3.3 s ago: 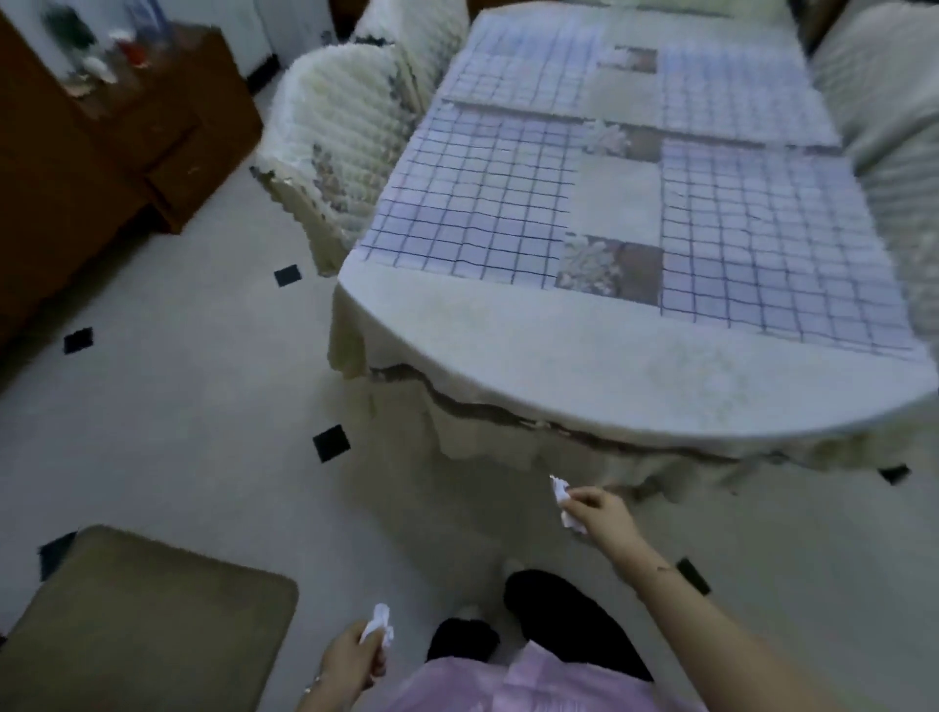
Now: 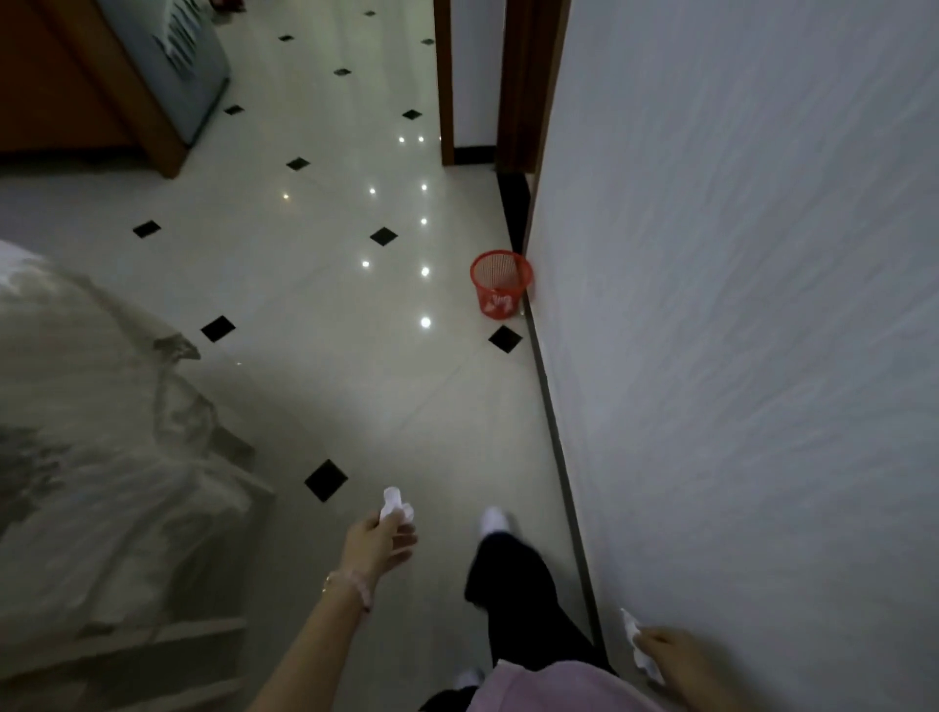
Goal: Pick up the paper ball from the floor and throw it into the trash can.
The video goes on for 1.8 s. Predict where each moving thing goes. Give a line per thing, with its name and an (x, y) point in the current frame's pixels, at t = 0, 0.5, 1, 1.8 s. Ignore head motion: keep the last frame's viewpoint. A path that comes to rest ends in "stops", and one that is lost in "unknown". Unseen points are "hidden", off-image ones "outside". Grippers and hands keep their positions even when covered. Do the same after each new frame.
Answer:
crumpled white paper ball: (395, 506) hidden hidden (483, 234)
crumpled white paper ball: (640, 646) hidden hidden (518, 240)

